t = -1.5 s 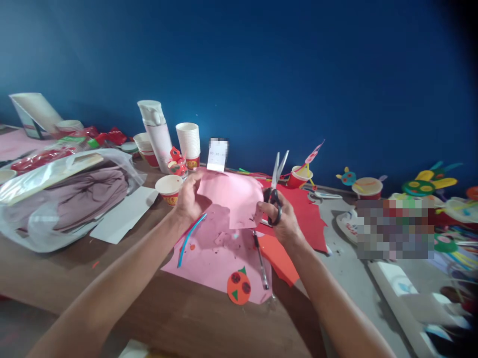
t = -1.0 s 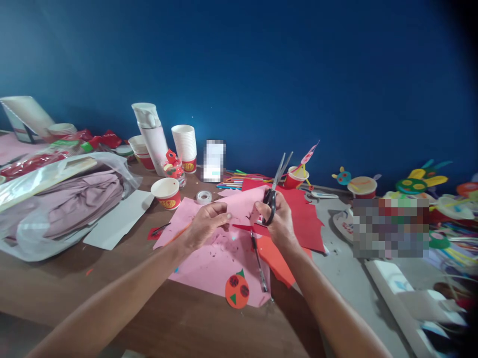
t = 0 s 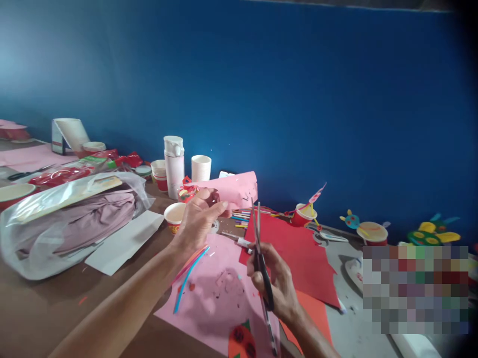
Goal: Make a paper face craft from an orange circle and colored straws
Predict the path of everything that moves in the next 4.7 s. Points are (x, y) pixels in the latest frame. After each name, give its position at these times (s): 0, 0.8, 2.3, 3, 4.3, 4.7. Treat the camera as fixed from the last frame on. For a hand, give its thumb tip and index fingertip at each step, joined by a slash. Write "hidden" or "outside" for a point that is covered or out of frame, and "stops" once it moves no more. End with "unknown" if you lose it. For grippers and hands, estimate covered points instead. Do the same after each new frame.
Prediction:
black-handled scissors: (260, 259) (235, 268) (229, 275) (224, 278) stops
smaller pink paper sheet: (233, 190) (225, 211) (216, 228) (209, 232) (210, 238) (206, 241)
left hand: (231, 202)/(224, 201) (225, 227)/(218, 227) (217, 247)/(214, 246) (211, 249)/(208, 246) (206, 253)/(204, 257) (202, 250)/(198, 261)
right hand: (252, 272)/(250, 248) (231, 281)/(225, 270) (223, 294)/(222, 278) (218, 296)/(217, 284) (217, 297)/(217, 283) (214, 301)/(215, 286)

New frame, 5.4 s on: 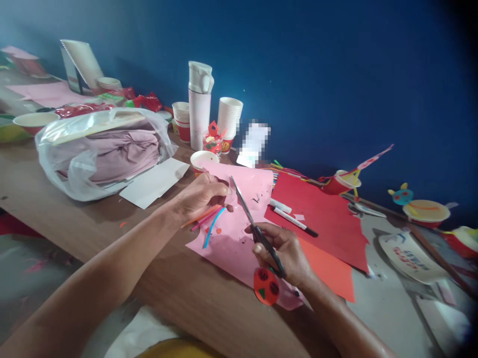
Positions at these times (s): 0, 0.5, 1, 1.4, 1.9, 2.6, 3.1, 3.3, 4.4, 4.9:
black-handled scissors: (254, 228) (254, 230) (258, 226) (262, 220) (259, 225) (258, 223) (259, 224) (258, 225) (258, 226) (316, 202)
smaller pink paper sheet: (243, 188) (242, 190) (244, 186) (251, 179) (252, 181) (253, 187) (256, 191) (257, 193) (258, 187) (271, 194)
left hand: (234, 193)/(221, 201) (227, 197)/(227, 201) (231, 190)/(228, 192) (241, 183)/(237, 174) (238, 183)/(238, 170) (238, 180)/(239, 166) (238, 182)/(241, 168) (237, 183)/(240, 168) (226, 185)/(235, 172) (247, 197)/(251, 187)
right hand: (249, 245)/(245, 233) (249, 250)/(246, 235) (253, 247)/(250, 231) (253, 237)/(252, 227) (247, 240)/(246, 230) (249, 242)/(246, 230) (252, 244)/(246, 229) (252, 245)/(246, 230) (252, 248)/(248, 234) (285, 210)/(290, 206)

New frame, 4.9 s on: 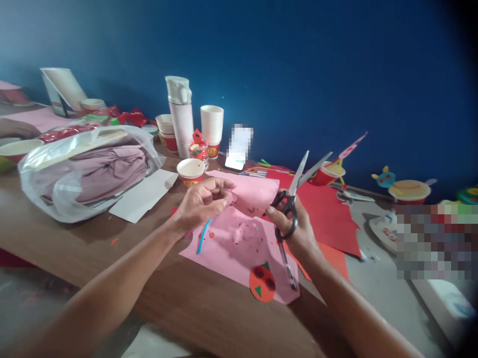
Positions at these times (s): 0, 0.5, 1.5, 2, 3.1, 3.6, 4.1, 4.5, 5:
black-handled scissors: (291, 195) (353, 172) (286, 203) (266, 213) (257, 208) stops
smaller pink paper sheet: (250, 193) (331, 186) (300, 190) (289, 191) stops
small pink paper cutout: (226, 197) (237, 197) (227, 202) (224, 200) (233, 208) (241, 218) (245, 226) (247, 227) (245, 216)
left hand: (230, 198)/(234, 188) (237, 202)/(241, 193) (230, 198)/(227, 194) (228, 196)/(225, 191) (235, 205)/(236, 208) (244, 221)/(245, 224) (246, 233)/(252, 234) (248, 234)/(252, 233) (248, 225)/(247, 224)
right hand: (267, 207)/(274, 202) (312, 188)/(326, 178) unknown

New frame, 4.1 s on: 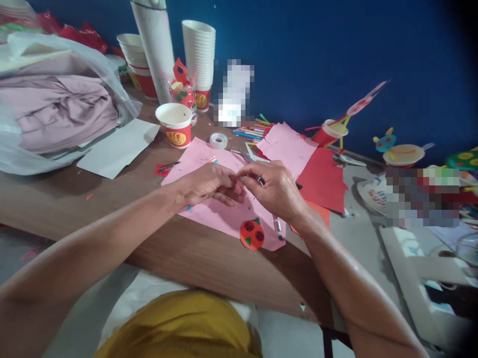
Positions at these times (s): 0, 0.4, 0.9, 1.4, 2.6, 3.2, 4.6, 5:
small pink paper cutout: (238, 182) (239, 183) (237, 172) stops
left hand: (238, 189)/(244, 191) (240, 190)/(245, 189) (240, 182)/(239, 181) (237, 172)/(233, 174) (237, 176)/(236, 177) (236, 171)/(233, 174) (238, 169)/(234, 171) (236, 166)/(232, 170)
right hand: (245, 177)/(238, 180) (246, 177)/(240, 180) (243, 173)/(241, 171) (234, 182)/(234, 178) (235, 182)/(234, 180) (241, 175)/(240, 177) (239, 177)/(242, 185) (246, 171)/(245, 178)

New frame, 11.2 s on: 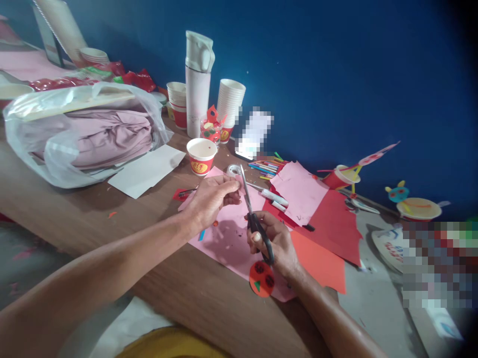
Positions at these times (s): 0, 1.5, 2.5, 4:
small pink paper cutout: (240, 185) (239, 189) (236, 192) (228, 198)
left hand: (241, 185)/(242, 188) (239, 187)/(240, 189) (237, 189)/(239, 190) (229, 197)/(233, 197)
right hand: (248, 233)/(247, 222) (249, 233)/(248, 222) (250, 234)/(249, 223) (257, 242)/(254, 227)

